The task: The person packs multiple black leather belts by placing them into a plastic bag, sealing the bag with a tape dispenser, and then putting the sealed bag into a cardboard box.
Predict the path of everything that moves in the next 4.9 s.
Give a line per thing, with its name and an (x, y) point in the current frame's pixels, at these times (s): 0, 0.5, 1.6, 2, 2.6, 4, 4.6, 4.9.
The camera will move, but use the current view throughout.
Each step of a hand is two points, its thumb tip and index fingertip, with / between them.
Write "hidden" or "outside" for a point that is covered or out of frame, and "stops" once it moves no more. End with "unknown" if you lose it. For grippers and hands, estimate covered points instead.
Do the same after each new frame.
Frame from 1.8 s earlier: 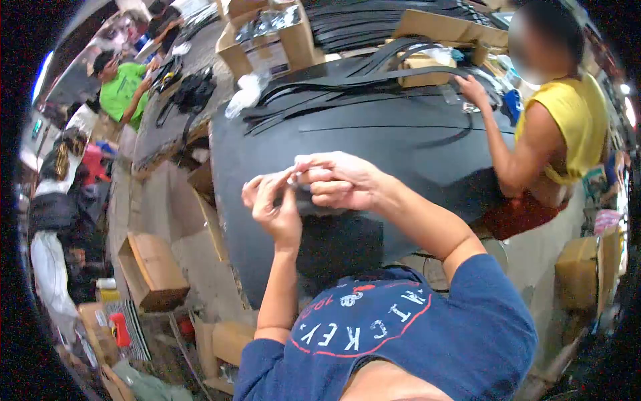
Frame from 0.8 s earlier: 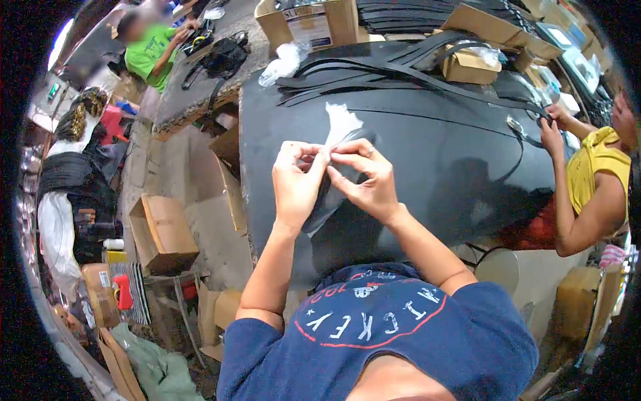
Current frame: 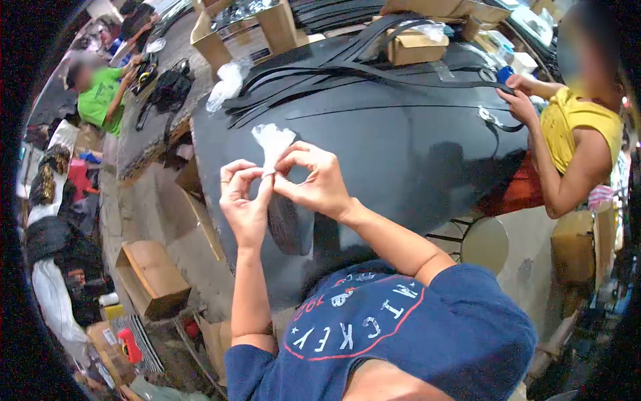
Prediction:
clear plastic bag of coiled black belts: (288, 216) (290, 209) (297, 193) (292, 190) (297, 195) (279, 224) (272, 213) (282, 200)
left hand: (270, 175)/(264, 173) (262, 175)/(263, 173) (265, 165)/(262, 159) (253, 163)/(253, 162) (251, 168)/(257, 166) (259, 195)/(258, 192) (222, 234)/(226, 227) (231, 212)/(215, 206)
right hand: (279, 178)/(281, 172) (276, 169)/(277, 164) (274, 163)/(284, 160) (267, 174)/(264, 161) (273, 172)/(283, 170) (255, 185)/(260, 186) (267, 198)/(262, 183) (256, 217)/(246, 199)

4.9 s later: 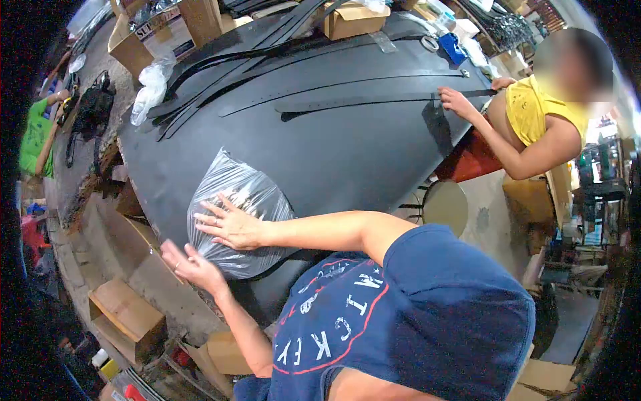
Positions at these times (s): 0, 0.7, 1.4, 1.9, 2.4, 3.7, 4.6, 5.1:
clear plastic bag of coiled black belts: (238, 216) (237, 230) (245, 232) (264, 276) (265, 276) (276, 340) (376, 373) (376, 369)
left hand: (187, 245)/(167, 243) (213, 232)/(183, 239) (279, 305)/(282, 303) (284, 274)/(260, 273) unknown
right hand: (215, 242)/(199, 225) (234, 216)/(223, 192) (238, 180)/(242, 171) (290, 269)/(269, 264) (293, 265)/(268, 260) (286, 311)/(266, 293) (390, 319)/(378, 318) (386, 323)/(374, 326)

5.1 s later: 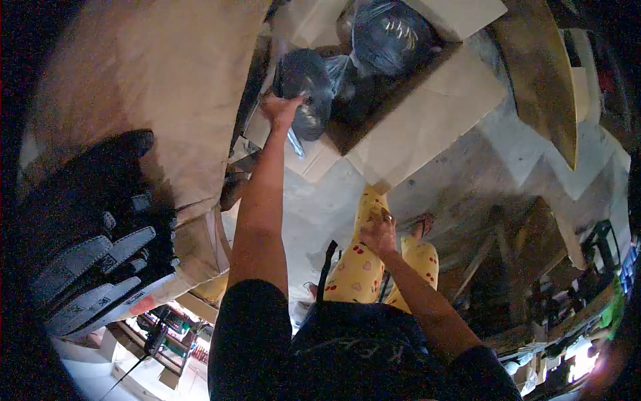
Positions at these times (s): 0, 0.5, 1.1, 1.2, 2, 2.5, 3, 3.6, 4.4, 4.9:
clear plastic bag of coiled black belts: (303, 92) (334, 130) (441, 98) (438, 93) (442, 84) (433, 78) (416, 75) (346, 80) (303, 98) (303, 98)
left hand: (305, 93)/(284, 87) (308, 149)/(296, 142) (432, 121)/(419, 118) (436, 121)/(420, 117) (374, 98)/(355, 88) (373, 94)/(347, 88) (374, 82)/(386, 84) (316, 104)/(326, 103) (407, 196)/(381, 188) (428, 263)/(424, 260)
right hand: (361, 230)/(372, 210) (400, 143)/(389, 137) (495, 138)/(482, 133) (495, 132)/(482, 128) (480, 116)/(481, 112) (476, 110)/(478, 105) (449, 114)/(457, 97) (347, 68)/(353, 52) unknown

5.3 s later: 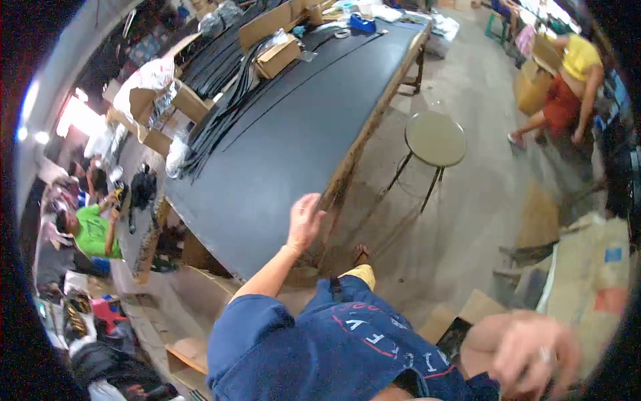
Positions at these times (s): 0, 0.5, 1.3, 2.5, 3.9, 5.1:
black leather belt with metal buckle: (295, 85) (295, 85) (295, 85) (314, 107) (328, 101) (329, 86)
small clear plastic sleeve: (307, 56) (307, 56) (307, 56) (307, 56) (306, 55) (338, 40)
left hand: (322, 213)/(318, 195) (260, 202)/(247, 194) (275, 118)/(264, 109) (277, 165)/(263, 159) (305, 115)/(287, 114) (339, 55)/(340, 61)
right hand: (559, 386)/(551, 394) (335, 161)/(336, 162) (348, 59)/(343, 52) (359, 73)/(352, 64) (310, 59)/(316, 54) (345, 40)/(345, 43)

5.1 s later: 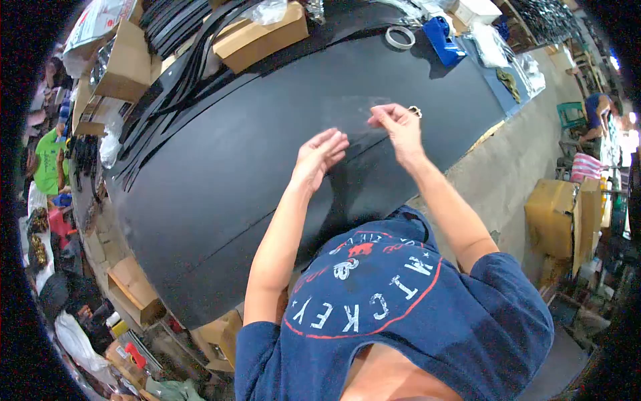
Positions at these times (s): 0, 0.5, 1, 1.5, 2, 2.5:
black leather belt with metal buckle: (285, 200) (285, 200) (254, 225) (252, 215) (267, 202) (227, 237)
small clear plastic sleeve: (356, 113) (300, 142) (303, 152) (258, 124) (228, 84) (231, 88)
left hand: (340, 136)/(342, 131) (306, 149)/(311, 148) (315, 155)/(320, 155) (264, 128)/(277, 127) (240, 87)/(255, 84) (269, 101)/(276, 96)
right hand: (374, 111)/(370, 113) (413, 116)/(410, 125) (415, 93)/(396, 93) (398, 60)/(385, 59) (293, 105)/(294, 103) (281, 117)/(292, 64)

